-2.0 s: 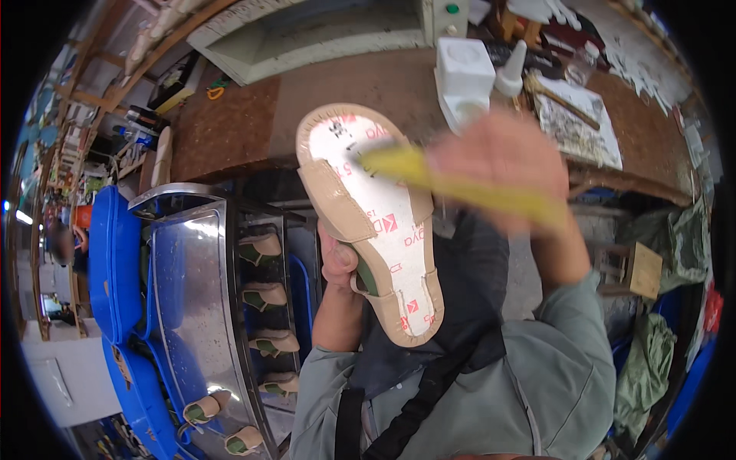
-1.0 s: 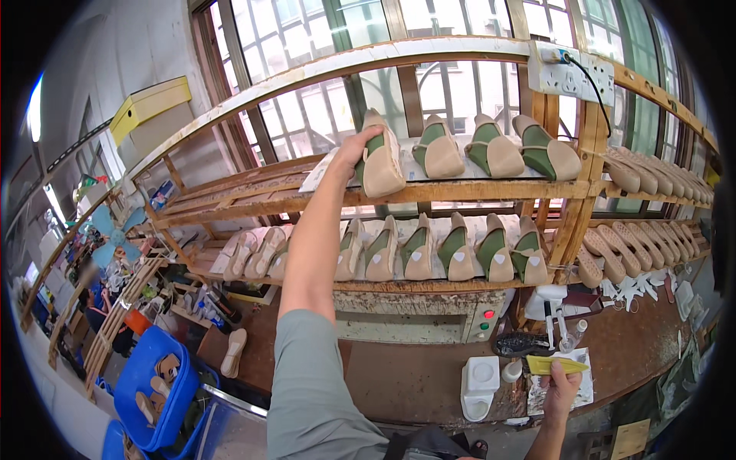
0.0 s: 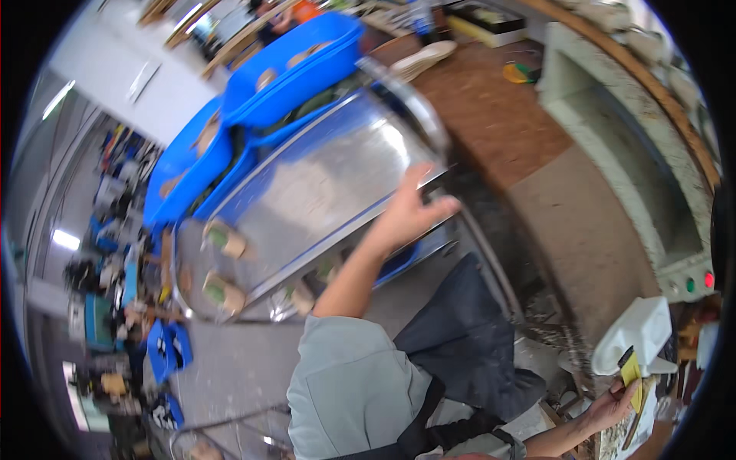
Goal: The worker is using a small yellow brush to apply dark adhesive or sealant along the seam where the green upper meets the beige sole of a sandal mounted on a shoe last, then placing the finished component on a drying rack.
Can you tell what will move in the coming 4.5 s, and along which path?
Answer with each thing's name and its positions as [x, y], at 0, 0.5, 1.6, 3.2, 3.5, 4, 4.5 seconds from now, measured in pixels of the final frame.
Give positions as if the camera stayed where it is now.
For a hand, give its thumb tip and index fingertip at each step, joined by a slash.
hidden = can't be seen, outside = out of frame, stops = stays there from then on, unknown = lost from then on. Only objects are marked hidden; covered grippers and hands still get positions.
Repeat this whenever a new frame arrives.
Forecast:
yellow glue brush: [631, 377] [597, 363] [595, 383] [613, 388] [620, 392] [592, 437] [591, 454]
beige sandal on green last: [225, 239] [236, 234] [527, 371] [563, 362] [559, 377] [546, 402] [537, 419]
left hand: [445, 202]/[422, 166] [232, 219]/[227, 225] [481, 415]/[548, 329] [536, 357]/[563, 335] [521, 371]/[555, 343] [501, 402]/[534, 380] [512, 411]/[528, 409]
right hand: [634, 387]/[634, 375] [604, 369]/[595, 361] [592, 394]/[577, 370] [616, 387]/[616, 383] [618, 394]/[623, 388] [586, 437]/[597, 434] outside/[591, 455]

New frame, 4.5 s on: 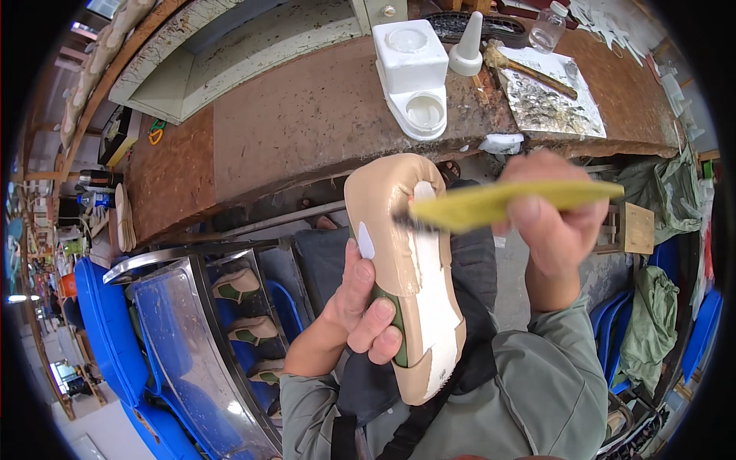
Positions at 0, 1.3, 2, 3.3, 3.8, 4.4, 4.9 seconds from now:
yellow glue brush: [506, 201] [509, 324] [518, 325] [523, 310] [492, 157] [452, 120] [434, 154]
beige sandal on green last: [406, 276] [397, 267] [393, 266] [391, 277] [374, 220] [361, 185] [361, 179]
left hand: [406, 289]/[371, 293] [404, 277]/[400, 300] [404, 277]/[405, 307] [403, 275]/[398, 330] [381, 221]/[337, 207] [352, 181]/[331, 160] [393, 181]/[344, 165]
right hand: [515, 228]/[509, 201] [515, 331]/[516, 313] [528, 335]/[526, 313] [526, 316]/[534, 293] [488, 162]/[481, 160] [446, 119]/[445, 121] [434, 152]/[432, 144]

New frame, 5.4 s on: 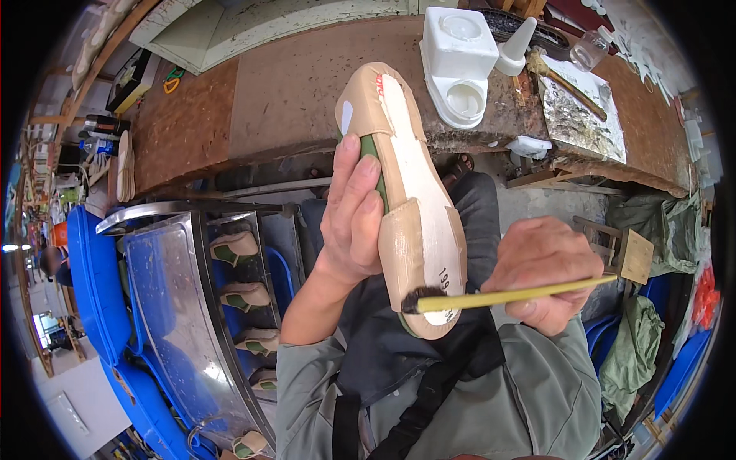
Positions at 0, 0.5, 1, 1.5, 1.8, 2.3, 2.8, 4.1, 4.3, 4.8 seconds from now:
yellow glue brush: [508, 296] [508, 305] [518, 316] [533, 308] [544, 295] [556, 283] [563, 291] [563, 279] [541, 365] [568, 337]
beige sandal on green last: [403, 201] [403, 235] [419, 248] [437, 255] [446, 256] [462, 256] [473, 265] [394, 241] [389, 228] [423, 227]
left hand: [405, 203]/[378, 189] [407, 211]/[366, 201] [416, 227]/[377, 192] [448, 261]/[422, 191] [463, 287]/[445, 206] [473, 317]/[485, 256] [472, 332]/[489, 303] [389, 217]/[364, 219] [381, 207]/[356, 205] [422, 226]/[379, 172]
right hand: [506, 294]/[507, 274] [504, 315]/[509, 293] [514, 328]/[523, 304] [537, 324]/[541, 300] [547, 314]/[549, 286] [566, 304]/[561, 275] [570, 312]/[566, 284] [555, 301]/[558, 277] [531, 374]/[526, 368] [539, 375]/[537, 367]

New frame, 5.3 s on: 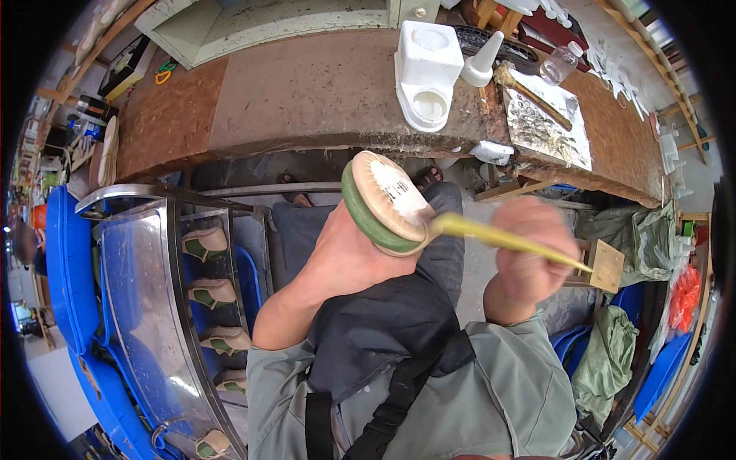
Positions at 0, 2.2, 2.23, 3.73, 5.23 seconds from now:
yellow glue brush: [508, 239] [470, 174] [473, 179] [470, 284] [485, 147]
beige sandal on green last: [386, 204] [387, 185] [387, 185] [359, 205] [331, 198]
left hand: [415, 261]/[408, 198] [375, 212]/[385, 158] [376, 211]/[385, 158] [352, 201]/[349, 150] [280, 176]/[320, 148]
right hand: [511, 284]/[513, 273] [472, 187]/[472, 160] [475, 193]/[475, 166] [473, 294]/[481, 272] [478, 145]/[474, 140]

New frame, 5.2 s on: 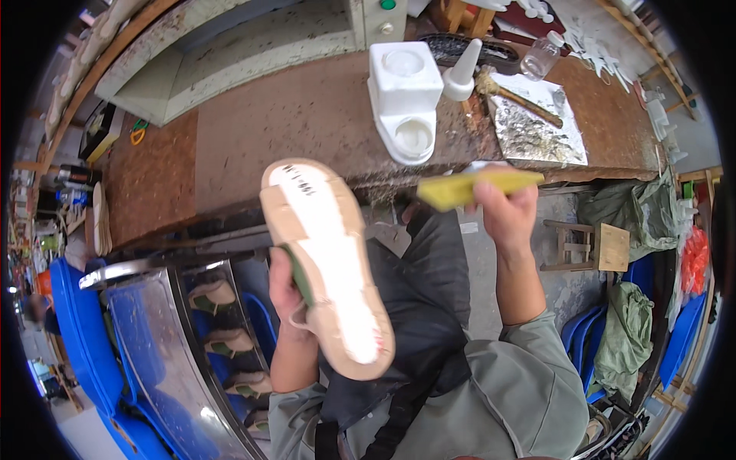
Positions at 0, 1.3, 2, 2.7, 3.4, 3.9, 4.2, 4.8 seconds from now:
yellow glue brush: [477, 186] [432, 304] [450, 374] [461, 421] [478, 378] [438, 349] [402, 277] [535, 181]
beige sandal on green last: [327, 267] [318, 257] [367, 299] [345, 286] [320, 286] [288, 303] [311, 329] [184, 233]
left hand: [271, 258]/[306, 214] [282, 249]/[301, 201] [325, 249]/[367, 237] [282, 245]/[329, 214] [241, 261]/[280, 212] [213, 309]/[242, 237] [235, 351]/[276, 275] [126, 233]/[148, 160]
right hand: [470, 185]/[465, 178] [427, 315]/[429, 295] [455, 383]/[444, 363] [481, 430]/[479, 395] [498, 398]/[493, 381] [453, 377]/[444, 355] [388, 288]/[378, 266] [549, 180]/[535, 172]

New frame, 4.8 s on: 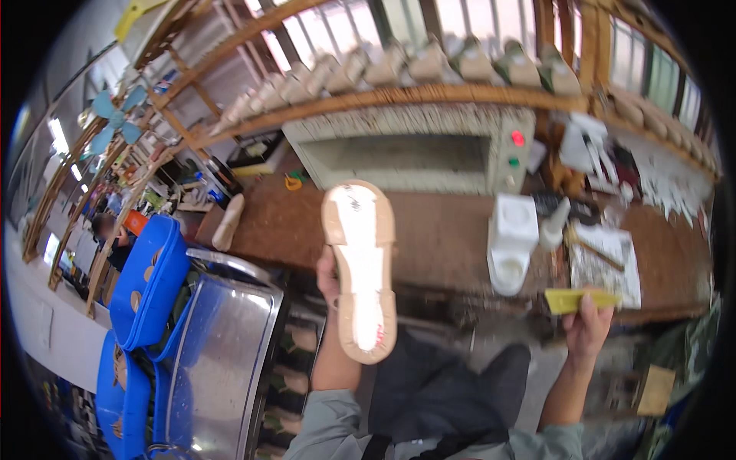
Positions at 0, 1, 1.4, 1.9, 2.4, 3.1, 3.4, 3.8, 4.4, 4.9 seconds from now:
yellow glue brush: [580, 300] [611, 168] [573, 214] [479, 309] [468, 317] [447, 331] [455, 290] [495, 284] [539, 274] [524, 278]
beige sandal on green last: [359, 269] outside hidden hidden hidden hidden hidden hidden hidden hidden
beige sandal on green last: outside outside outside outside outside [226, 385] [380, 320] [422, 320] [443, 305] [454, 325]
left hand: [319, 245]/[352, 213] outside [407, 162]/[405, 153] [292, 405]/[276, 416] outside [222, 419]/[227, 369] [406, 366]/[373, 318] [451, 346]/[429, 292] [466, 305]/[447, 273] [457, 319]/[442, 299]
right hand: [588, 299]/[581, 295] [616, 158]/[605, 165] [581, 211]/[573, 214] [490, 312]/[476, 315] [477, 318]/[467, 324] [453, 340]/[442, 317] [473, 298]/[442, 287] [504, 287]/[492, 277] [540, 271]/[539, 269] [520, 277]/[521, 272]

